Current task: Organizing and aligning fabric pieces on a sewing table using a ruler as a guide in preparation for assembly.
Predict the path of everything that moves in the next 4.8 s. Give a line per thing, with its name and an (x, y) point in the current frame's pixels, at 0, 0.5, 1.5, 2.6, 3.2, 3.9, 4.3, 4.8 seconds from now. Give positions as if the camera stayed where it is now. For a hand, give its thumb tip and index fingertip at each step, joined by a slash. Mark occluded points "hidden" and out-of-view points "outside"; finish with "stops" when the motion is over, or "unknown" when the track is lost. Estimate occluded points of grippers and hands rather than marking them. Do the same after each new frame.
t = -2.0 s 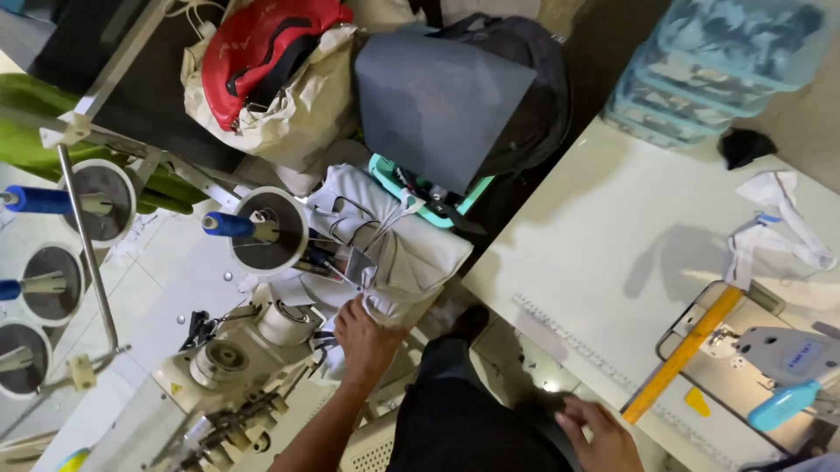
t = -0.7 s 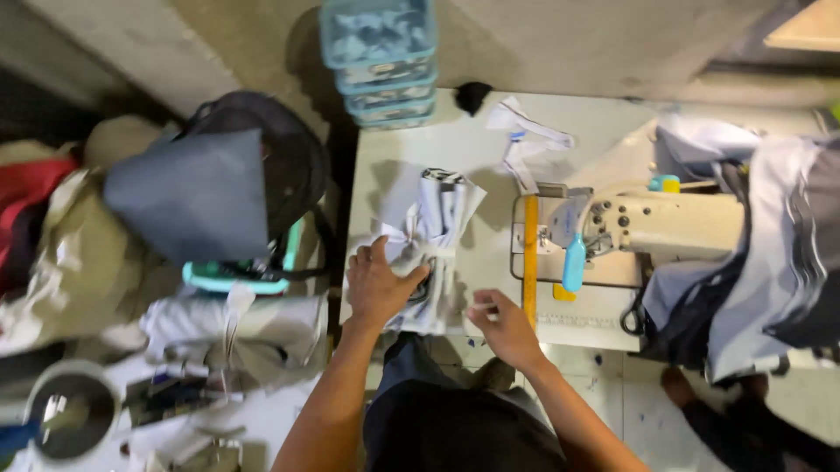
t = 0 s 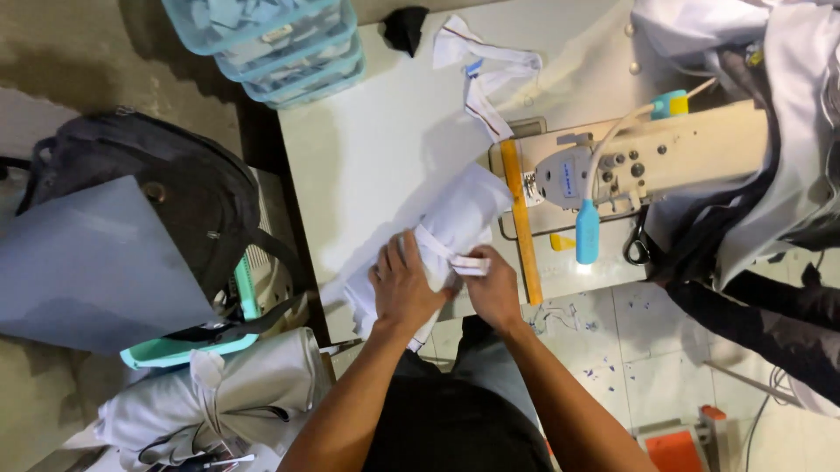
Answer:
bundle of white and dark fabric panels: (433, 249) (426, 239) (428, 246) (413, 218) (423, 233) (427, 228) (428, 231) (520, 176)
white fabric tie strip: (453, 258) (421, 229) (436, 253) (575, 397) hidden hidden hidden hidden
pile of black and white lettered jerseys: (761, 144) (761, 144) (761, 144) (761, 144) (761, 144) (761, 144) (761, 144) (785, 145)
left hand: (454, 295)/(407, 233) (436, 267)/(403, 238) (433, 284)/(402, 242) (406, 241)/(373, 201) (359, 229)/(334, 215) (422, 228)/(399, 219) (376, 228)/(344, 220) (736, 266)/(671, 199)
right hand: (461, 270)/(464, 256) (443, 248)/(441, 241) (456, 273)/(459, 255) (593, 463)/(596, 470) (494, 327)/(495, 312) (394, 256)/(388, 241) (556, 294)/(562, 287) (823, 242)/outside

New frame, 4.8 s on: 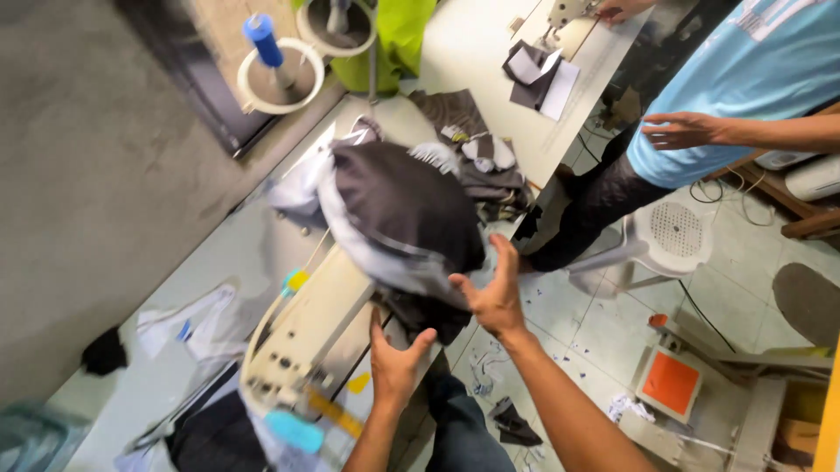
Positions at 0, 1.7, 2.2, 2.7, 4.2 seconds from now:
pile of black and white lettered jerseys: (400, 223) hidden hidden hidden (437, 156)
bunch of dark patterned fabric pieces: (475, 151) (462, 140) (474, 114) (479, 104) (479, 104)
right hand: (454, 277)/(494, 237) (489, 174)/(471, 151) (500, 113)/(486, 100) (482, 153)/(469, 146) (487, 136)/(488, 139)

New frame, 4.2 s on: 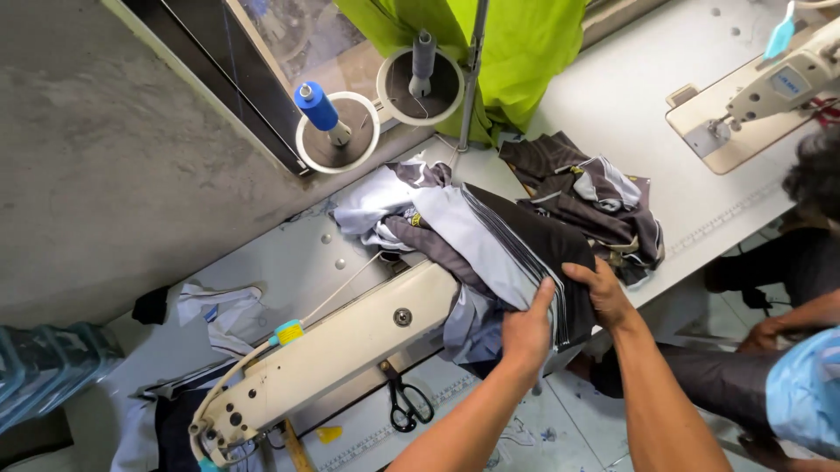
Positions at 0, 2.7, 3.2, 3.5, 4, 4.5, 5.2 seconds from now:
bundle of white and dark fabric panels: (177, 420) (177, 420) (177, 420) (177, 420) (169, 463) (170, 462) (153, 471)
pile of black and white lettered jerseys: (486, 256) (478, 252) (461, 240) stops
right hand: (555, 257)/(556, 258) (567, 214)/(578, 217) (585, 323)/(592, 312) outside outside/(242, 464) outside outside

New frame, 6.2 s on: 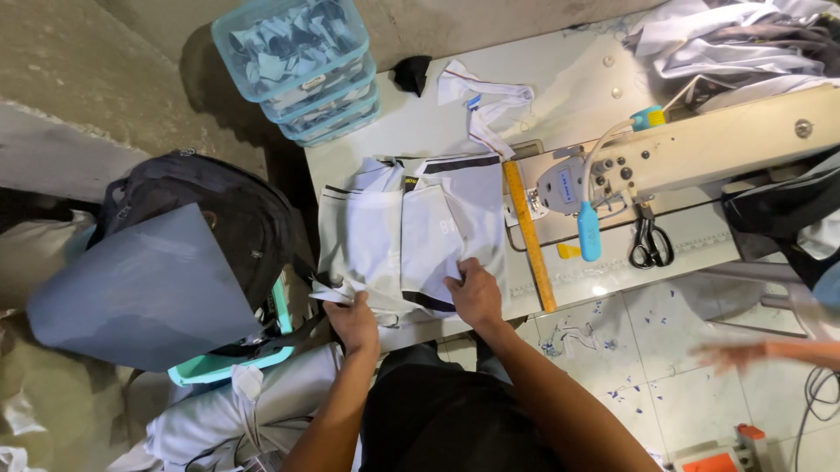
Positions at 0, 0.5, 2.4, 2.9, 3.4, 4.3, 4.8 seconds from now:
bundle of white and dark fabric panels: (409, 239) (412, 239) (412, 239) (412, 239) (424, 245) (429, 242) (435, 240)
small white fabric panels with black trim: (433, 246) (446, 270) (770, 129) stops
left hand: (370, 288)/(331, 294) (425, 251)/(414, 251) (657, 396)/(647, 385) (477, 323)/(473, 312) (374, 268)/(360, 255) (358, 225)/(355, 235) (508, 308)/(508, 307)
right hand: (444, 282)/(461, 273) (462, 289)/(465, 274) (632, 365)/(603, 343) (774, 146)/(814, 102) (792, 226)/(771, 264) (475, 320)/(475, 317) (508, 294)/(502, 299)

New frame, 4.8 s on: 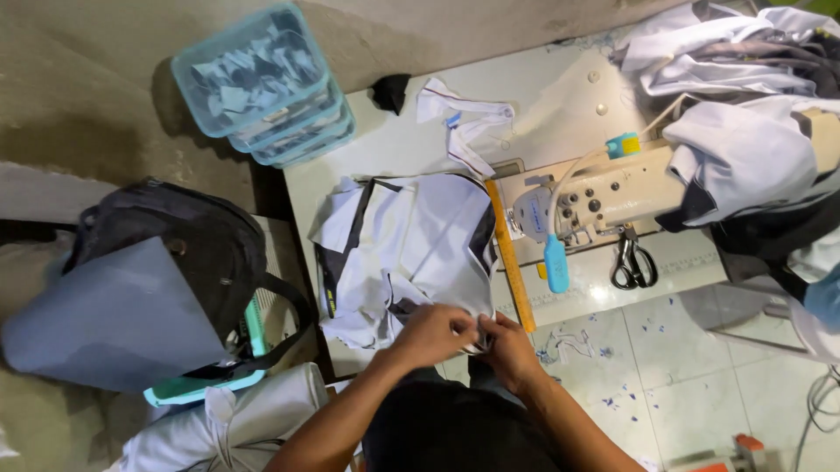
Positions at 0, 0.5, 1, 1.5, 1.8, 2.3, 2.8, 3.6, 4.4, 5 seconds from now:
bundle of white and dark fabric panels: (409, 260) (415, 250) (406, 223) (401, 226) (401, 225) (403, 192) stops
dark jersey panel with white lettering: (427, 256) (432, 259) (419, 233) (415, 238) (416, 235) (402, 266) (396, 257) (396, 272) (389, 261) (407, 248)
left hand: (477, 334)/(478, 332) (432, 243)/(422, 199) (474, 331)/(450, 301) (457, 326)/(451, 318) (458, 323)/(453, 319) (286, 252)/(279, 257) (436, 240)/(487, 234) (376, 205)/(391, 184) (431, 298)/(439, 296) (387, 223)/(390, 223)
right hand: (481, 317)/(475, 321) (493, 312)/(491, 322) (473, 317)/(467, 302) (464, 322)/(466, 304) (466, 324)/(464, 307) (485, 328)/(479, 316) (466, 344)/(451, 328) (449, 339)/(450, 322) (472, 280)/(474, 269) (439, 301)/(436, 278)

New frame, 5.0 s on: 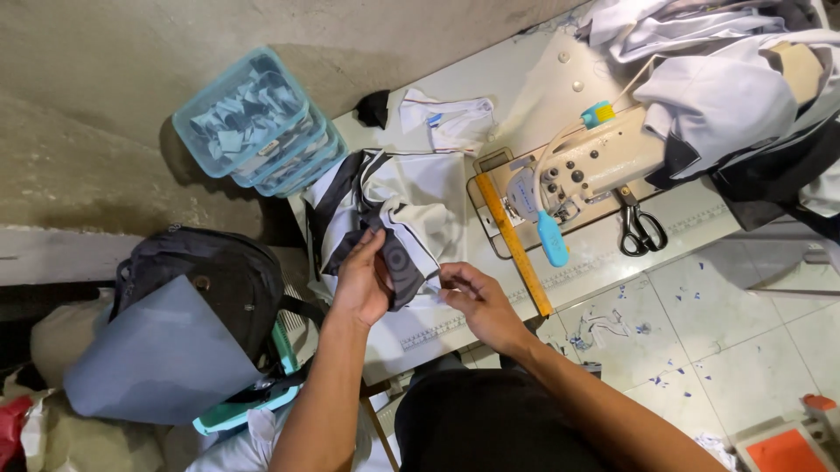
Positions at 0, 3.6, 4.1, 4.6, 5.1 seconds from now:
bundle of white and dark fabric panels: (387, 210) (424, 142) (432, 138) stops
dark jersey panel with white lettering: (404, 249) hidden (485, 321) (443, 304) (426, 292)
left hand: (382, 230)/(385, 229) (479, 176)/(438, 163) (456, 407)/(505, 383) (276, 205)/(296, 177) (389, 228)/(387, 229)

